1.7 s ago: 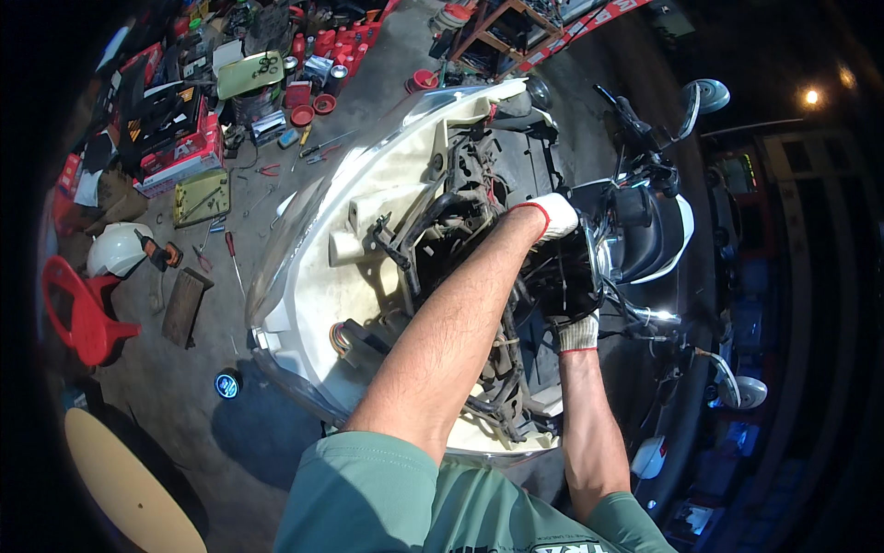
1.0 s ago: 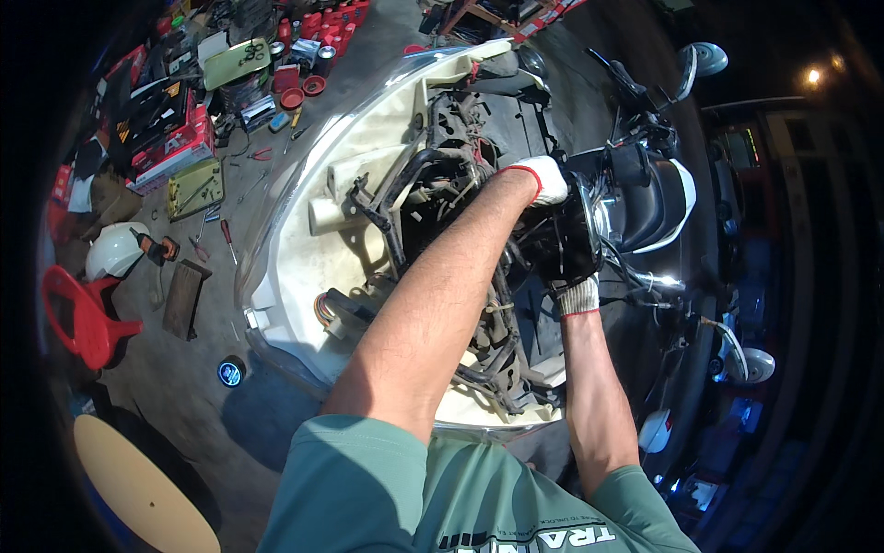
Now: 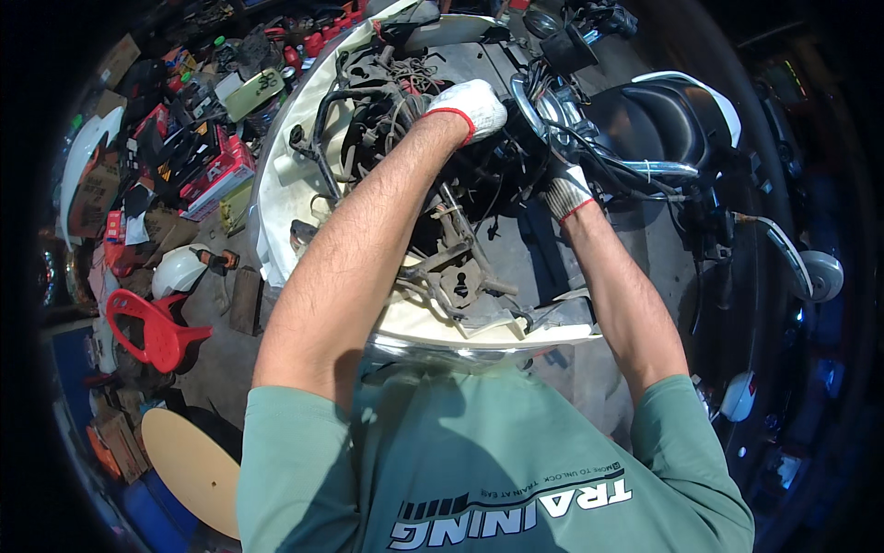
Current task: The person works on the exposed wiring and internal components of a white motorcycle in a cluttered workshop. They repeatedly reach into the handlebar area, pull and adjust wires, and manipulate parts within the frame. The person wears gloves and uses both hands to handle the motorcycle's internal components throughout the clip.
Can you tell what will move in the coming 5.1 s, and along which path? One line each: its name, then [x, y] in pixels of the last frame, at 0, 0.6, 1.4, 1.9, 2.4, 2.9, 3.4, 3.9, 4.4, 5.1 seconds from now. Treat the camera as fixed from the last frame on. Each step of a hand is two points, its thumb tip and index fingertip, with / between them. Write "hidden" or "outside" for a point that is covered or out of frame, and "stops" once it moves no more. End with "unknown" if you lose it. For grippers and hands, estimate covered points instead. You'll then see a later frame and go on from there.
black handlebar cable bundle: [550, 138] [549, 138] [551, 139] [538, 143] [516, 145] [474, 120] [484, 105] [498, 101] [522, 99] [492, 99]
left hand: [497, 111]/[486, 111] [501, 113]/[486, 113] [498, 117]/[494, 118] [494, 115]/[492, 115] [485, 108]/[484, 111] [443, 98]/[444, 102] [459, 66]/[466, 91] [481, 68]/[481, 95] [513, 70]/[499, 92] [456, 124]/[467, 119]
right hand: [548, 125]/[534, 128] [541, 132]/[531, 129] [549, 126]/[531, 117] [547, 133]/[533, 122] [530, 138]/[525, 134] [513, 128]/[508, 127] [510, 115]/[501, 112] [531, 105]/[520, 99] [565, 102]/[552, 90] [526, 105]/[504, 98]

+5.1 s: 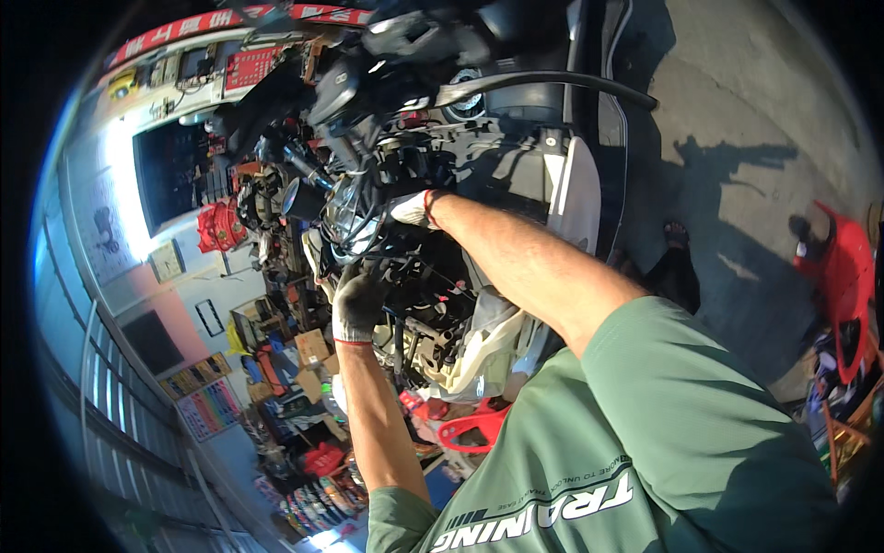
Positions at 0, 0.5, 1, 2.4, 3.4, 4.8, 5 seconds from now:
black handlebar cable bundle: [365, 235] [390, 241] [407, 223] [407, 228] [409, 228] [410, 226] [409, 233]
left hand: [374, 275]/[377, 258] [370, 244]/[376, 235] [372, 227]/[383, 222] [406, 250]/[388, 222] [399, 246]/[393, 235] [401, 243]/[387, 219] [402, 245]/[386, 221]
right hand: [377, 194]/[373, 208] [400, 209]/[399, 221] [405, 191]/[396, 199] [393, 200]/[388, 205] [399, 194]/[392, 197] [401, 198]/[391, 202] [402, 209]/[390, 212]

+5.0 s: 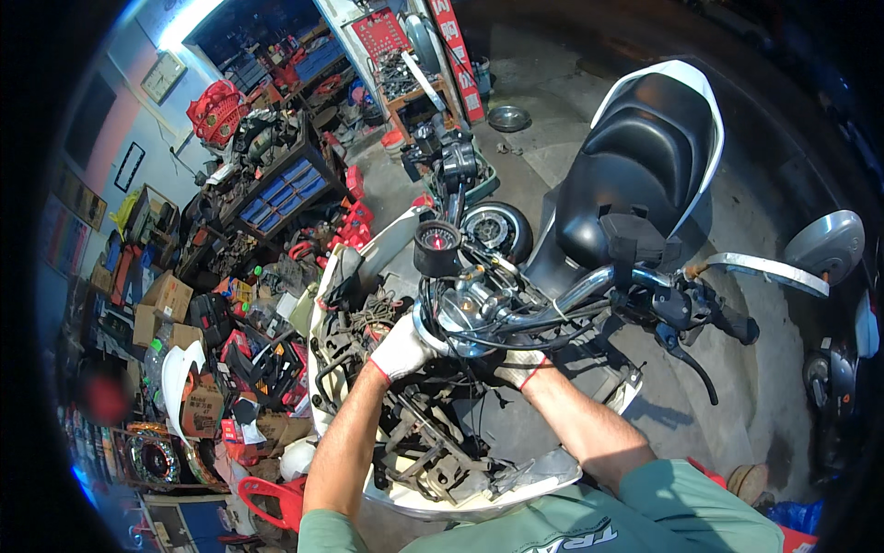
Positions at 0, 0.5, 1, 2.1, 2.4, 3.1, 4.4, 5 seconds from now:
black handlebar cable bundle: [466, 343] [470, 332] [472, 327] [497, 318] [495, 317] [516, 304] [467, 306] [443, 288]
left hand: [454, 347]/[450, 315] [452, 346]/[451, 313] [449, 339]/[452, 310] [450, 327]/[442, 310] [451, 323]/[449, 305] [473, 285]/[484, 284] [427, 304]/[438, 303] [438, 338]/[437, 299]
right hand: [477, 320]/[462, 312] [488, 309]/[478, 310] [493, 317]/[486, 314] [513, 338]/[505, 338] [513, 339]/[500, 328] [515, 329]/[514, 319] [577, 425]/[568, 409] [558, 486]/[574, 464]

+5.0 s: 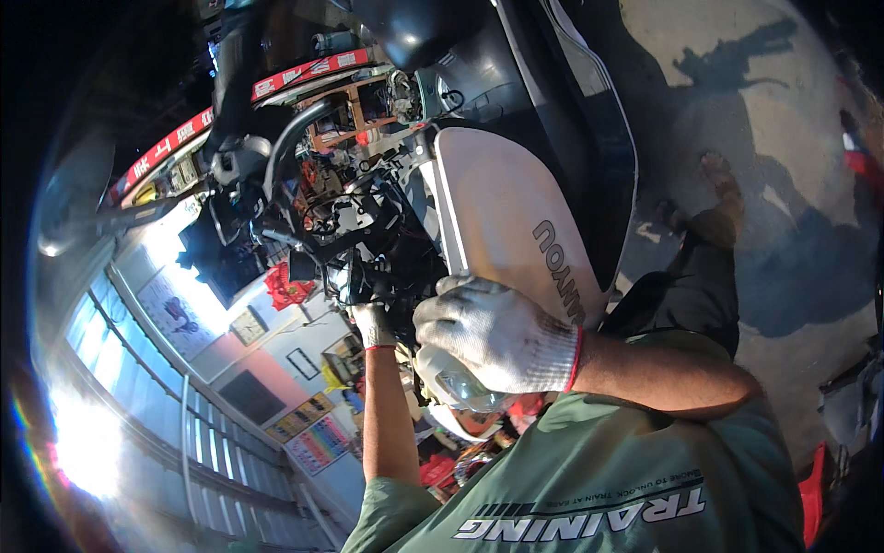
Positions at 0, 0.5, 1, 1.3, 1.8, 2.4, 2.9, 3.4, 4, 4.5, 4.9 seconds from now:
black handlebar cable bundle: [345, 256] [346, 261] [372, 266] [386, 255] [386, 254] [388, 256] [388, 241] [385, 240] [378, 229] [380, 222] [382, 219]
left hand: [382, 276]/[360, 257] [375, 273]/[367, 264] [382, 267]/[377, 260] [401, 263]/[385, 257] [398, 267]/[383, 264] [397, 264]/[380, 259] [397, 255]/[380, 251] [385, 257]/[382, 258] [385, 251]/[381, 250] stops
right hand: [444, 362]/[424, 334] [443, 363]/[428, 354] [366, 262]/[366, 264] [406, 243]/[403, 238] [415, 246]/[407, 240] [411, 242]/[406, 235] [401, 247]/[405, 244] [391, 266]/[401, 227] [385, 254]/[389, 255] [390, 246]/[389, 252] [385, 251]/[386, 261]

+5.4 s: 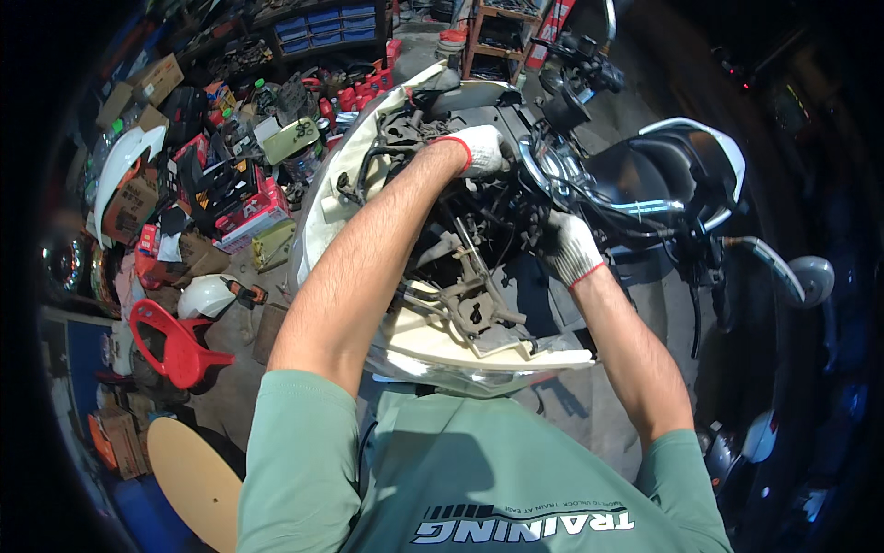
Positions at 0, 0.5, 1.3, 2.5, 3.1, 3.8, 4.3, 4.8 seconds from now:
black handlebar cable bundle: [552, 196] [577, 211] [549, 165] [596, 214] [541, 184] [532, 187] [544, 187] [535, 187]
left hand: [503, 167]/[504, 159] [437, 147]/[449, 134] [399, 208]/[408, 197] [379, 219]/[394, 214] [495, 199]/[497, 175] [493, 203]/[492, 176] [508, 213]/[503, 185] [504, 204]/[505, 183]
right hand: [542, 209]/[533, 207] [571, 234]/[566, 236] [579, 167]/[563, 147] [611, 190]/[607, 185] [573, 166]/[582, 162] [569, 163]/[580, 162] [614, 214]/[609, 200] [522, 275]/[516, 260]

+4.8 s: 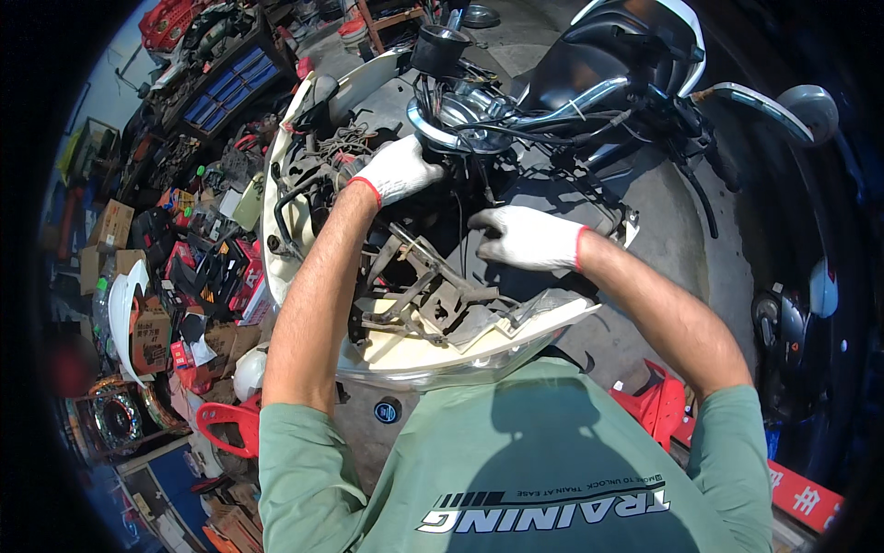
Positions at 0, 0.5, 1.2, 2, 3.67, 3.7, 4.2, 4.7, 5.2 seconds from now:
black handlebar cable bundle: [470, 135] [467, 141] [464, 141] [482, 140] [471, 139] [470, 135] [469, 125] [467, 127] [437, 140]
left hand: [441, 172]/[436, 148] [447, 169]/[442, 153] [436, 162]/[427, 153] [433, 157]/[434, 147] [415, 161]/[427, 150] [415, 161]/[427, 151] [426, 161]/[425, 149] [434, 176]/[435, 151] [430, 179]/[433, 159]
right hand: [482, 241]/[475, 224] [448, 242]/[451, 247] [449, 235]/[458, 231] [480, 164]/[502, 138] [517, 161]/[512, 145] [516, 149]/[512, 133] [518, 88]/[504, 82] [579, 124]/[558, 101] [590, 244]/[576, 233]

